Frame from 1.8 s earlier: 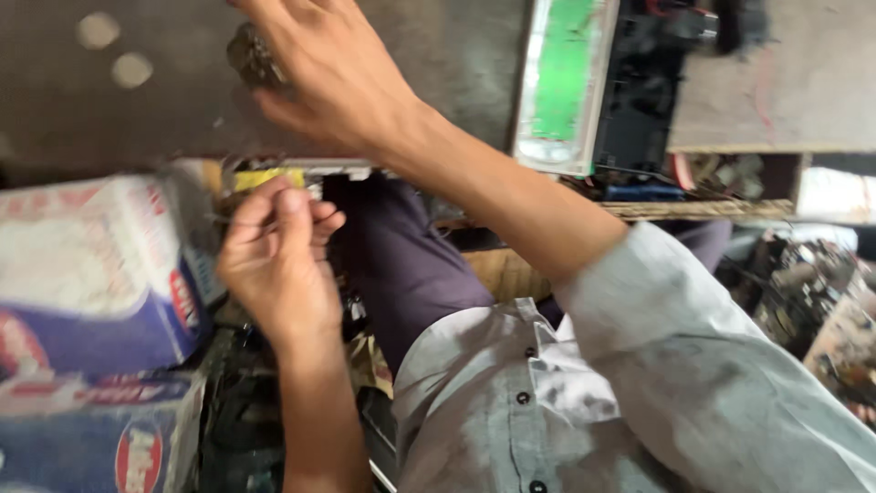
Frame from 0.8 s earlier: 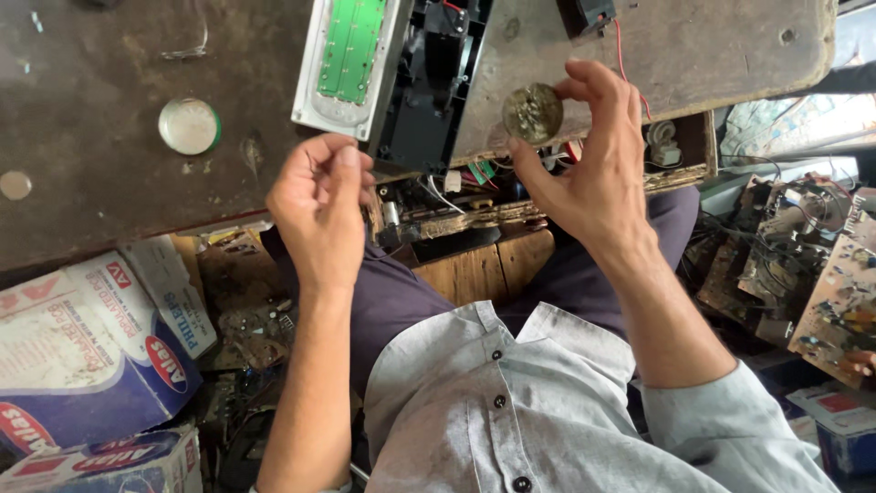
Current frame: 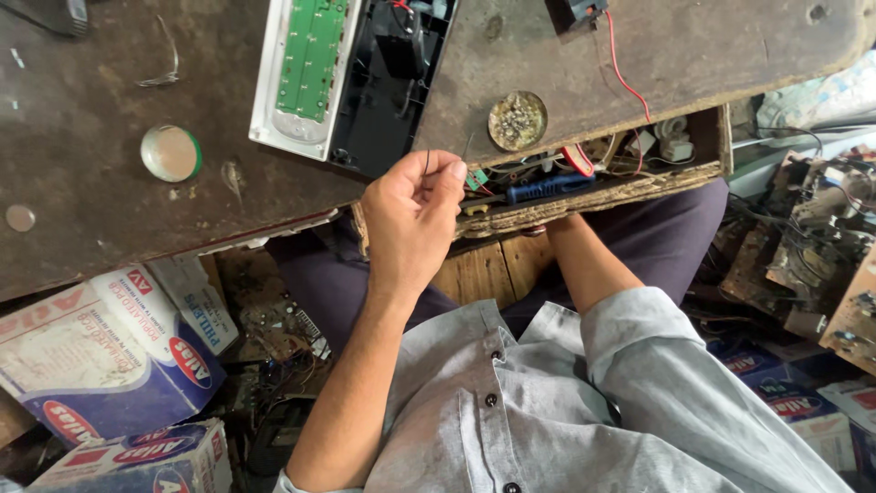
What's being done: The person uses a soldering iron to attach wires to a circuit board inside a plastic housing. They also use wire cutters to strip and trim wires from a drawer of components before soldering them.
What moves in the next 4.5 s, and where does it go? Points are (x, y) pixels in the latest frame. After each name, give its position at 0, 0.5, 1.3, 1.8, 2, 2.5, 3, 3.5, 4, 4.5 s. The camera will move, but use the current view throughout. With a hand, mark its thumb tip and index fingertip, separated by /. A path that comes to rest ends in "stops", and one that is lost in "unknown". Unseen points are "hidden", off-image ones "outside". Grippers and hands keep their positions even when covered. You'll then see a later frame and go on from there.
yellow soldering iron: hidden hidden hidden (751, 222) (721, 225) (697, 222) (671, 211) (667, 210) (660, 207) (703, 207)
thin black wire: (463, 159) (473, 157) (464, 141) (458, 132) (454, 134) (461, 134) stops
left hand: (459, 165)/(462, 169) (466, 165)/(460, 164) (492, 141)/(488, 137) (496, 140)/(454, 95) (492, 140)/(445, 97) (501, 140)/(452, 96) (505, 142)/(461, 96) stops
right hand: (532, 149)/(521, 149) (513, 177)/(508, 177) outside (758, 250)/(777, 220) (724, 239)/(749, 211) (693, 225)/(703, 203) (669, 215)/(675, 198) (668, 216)/(673, 198) (660, 219)/(666, 202) (706, 207)/(717, 200)

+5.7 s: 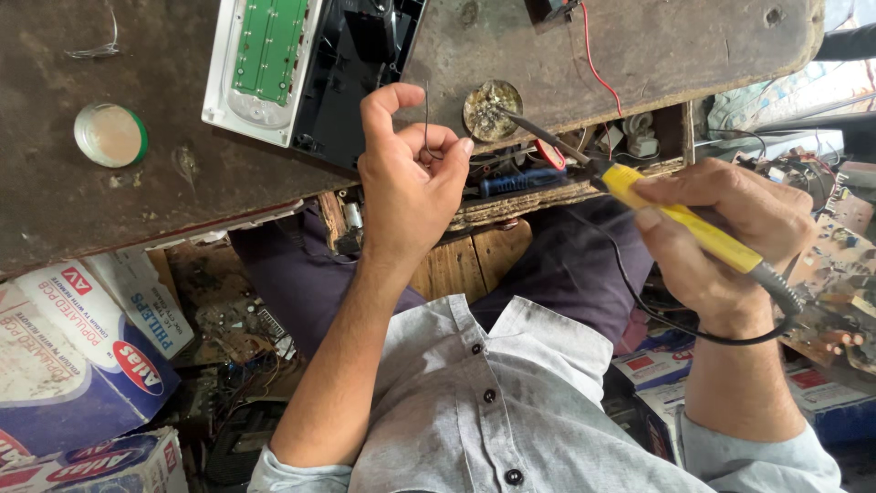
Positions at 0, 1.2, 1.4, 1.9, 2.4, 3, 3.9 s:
yellow soldering iron: (643, 196) (652, 189) (647, 195) (634, 197) (679, 199) (585, 213) (563, 213)
thin black wire: (426, 131) (421, 134) (430, 133) (432, 131) (412, 197) (404, 199) (399, 188)
left hand: (464, 141)/(417, 97) (462, 141)/(415, 95) (469, 141)/(422, 96) (470, 139)/(426, 92) (450, 160)/(405, 138) (432, 178)/(389, 173) (429, 168)/(383, 165)
right hand: (645, 199)/(654, 184) (661, 192)/(667, 179) (651, 200)/(664, 185) (635, 198)/(645, 190) (686, 204)/(695, 186) (593, 223)/(594, 203) (565, 227)/(566, 206)

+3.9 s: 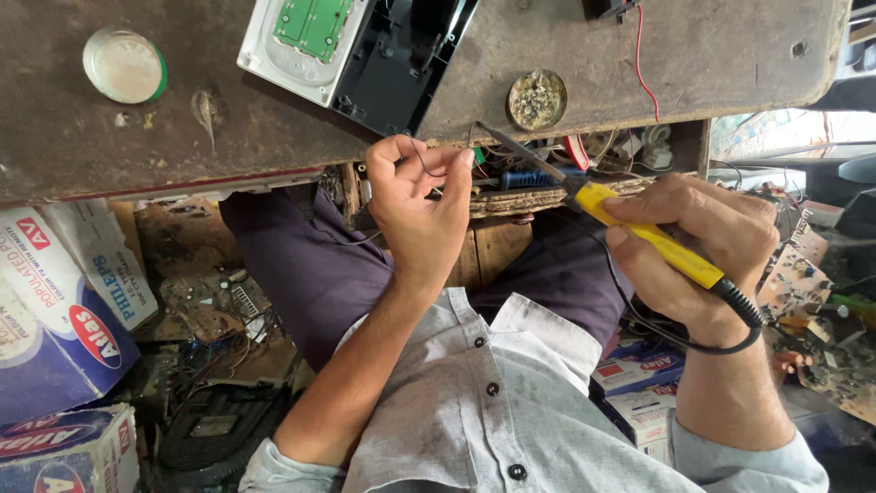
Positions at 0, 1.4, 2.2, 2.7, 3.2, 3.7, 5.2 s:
yellow soldering iron: (613, 212) (610, 210) (608, 210) (617, 207) (631, 210) (616, 218) (623, 205)
thin black wire: (433, 171) (431, 172) (435, 177) (431, 171) (434, 169) (435, 168) (461, 177)
left hand: (465, 154)/(420, 145) (466, 154)/(420, 145) (479, 157)/(473, 156) (471, 148)/(474, 149) (473, 146)/(476, 150) (473, 147)/(477, 149) (470, 152)/(464, 148)
right hand: (613, 227)/(619, 206) (613, 227)/(618, 201) (614, 229)/(614, 206) (627, 222)/(625, 207) (631, 227)/(635, 208) (620, 236)/(623, 216) (632, 212)/(635, 202)

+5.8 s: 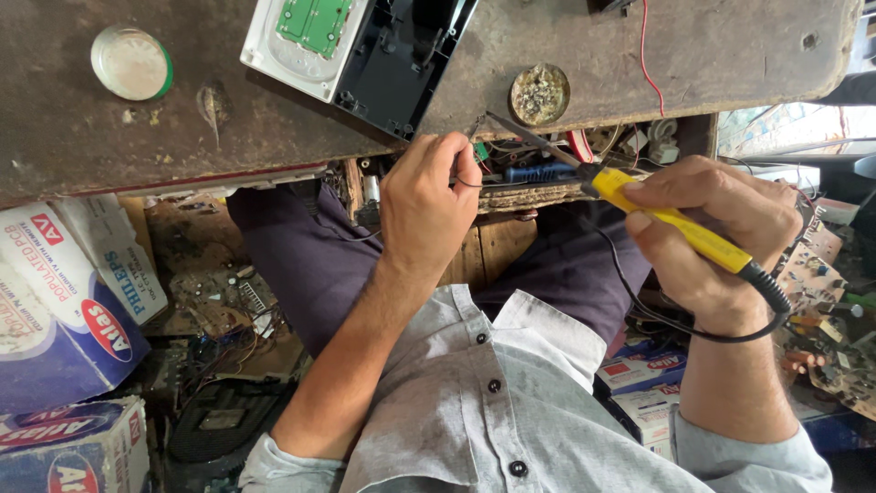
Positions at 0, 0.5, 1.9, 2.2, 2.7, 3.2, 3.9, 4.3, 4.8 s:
yellow soldering iron: (632, 199) (612, 205) (768, 222) (718, 225) (677, 208) (673, 207) (682, 206) (664, 229) (613, 215)
thin black wire: (458, 173) (456, 172) (454, 165) (467, 124) (491, 128) (490, 127) (465, 131) (406, 147) (407, 144)
left hand: (467, 149)/(462, 147) (465, 149)/(461, 147) (479, 180)/(475, 153) (497, 129)/(486, 101) (492, 129)/(478, 103) (495, 125)/(481, 100) (488, 130)/(472, 104) (445, 169)/(433, 155) (445, 165)/(433, 152)
right hand: (639, 210)/(645, 195) (618, 222)/(616, 202) (780, 239)/(783, 241) (724, 230)/(732, 224) (684, 215)/(691, 204) (683, 213)/(687, 202) (696, 205)/(697, 197) (672, 235)/(679, 221) (621, 226)/(627, 211)

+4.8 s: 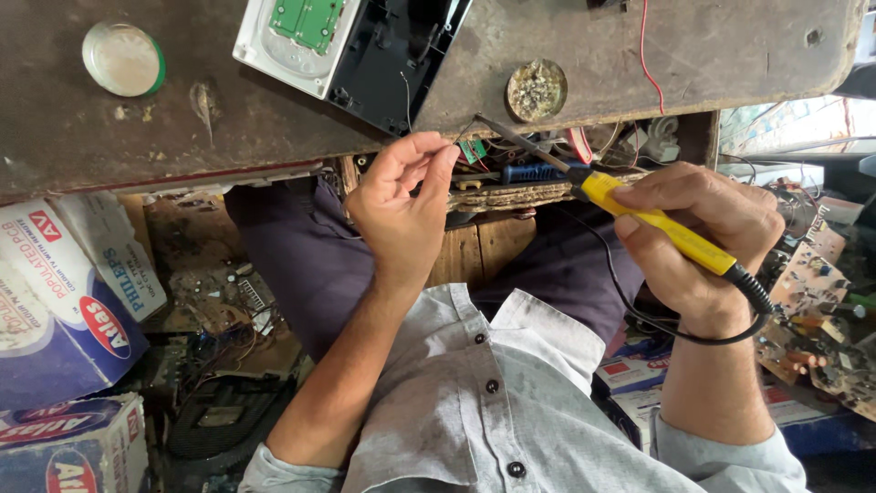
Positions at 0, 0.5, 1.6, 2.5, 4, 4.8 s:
yellow soldering iron: (620, 201) (624, 201) (622, 206) (607, 210) (640, 237) (608, 225)
thin black wire: (412, 131) (432, 131) (434, 128) (432, 127) (426, 130) (434, 126)
left hand: (450, 153)/(438, 139) (468, 148)/(455, 127) (470, 136)/(466, 117) (470, 139)/(464, 121) (470, 135)/(459, 117) (470, 134)/(463, 112)
right hand: (629, 212)/(635, 198) (633, 204)/(638, 199) (628, 217)/(635, 201) (623, 235)/(624, 215) (652, 249)/(655, 241) (612, 235)/(620, 222)

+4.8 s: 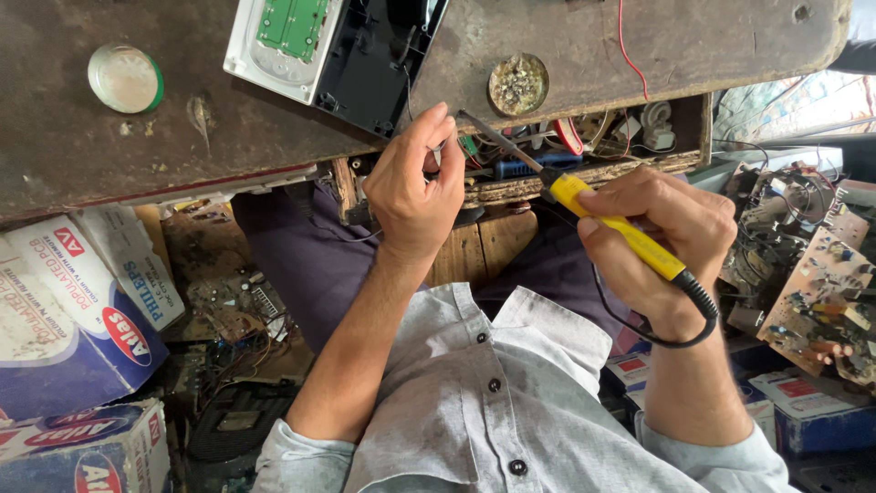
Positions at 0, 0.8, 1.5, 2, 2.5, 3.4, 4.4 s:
yellow soldering iron: (584, 205) (667, 193) (697, 226) (700, 219) (666, 142) (671, 126) (650, 103)
thin black wire: (413, 119) (395, 107) (386, 148) (332, 71) (368, 11) (335, 15) (386, 36)
left hand: (450, 126)/(439, 104) (453, 128)/(426, 101) (433, 153)/(424, 135) (367, 30)/(360, 18) outside outside outside
right hand: (589, 215)/(595, 201) (684, 207)/(684, 200) (717, 237)/(713, 237) (719, 234)/(712, 227) (684, 157)/(683, 141) (690, 139)/(695, 126) (664, 109)/(672, 97)

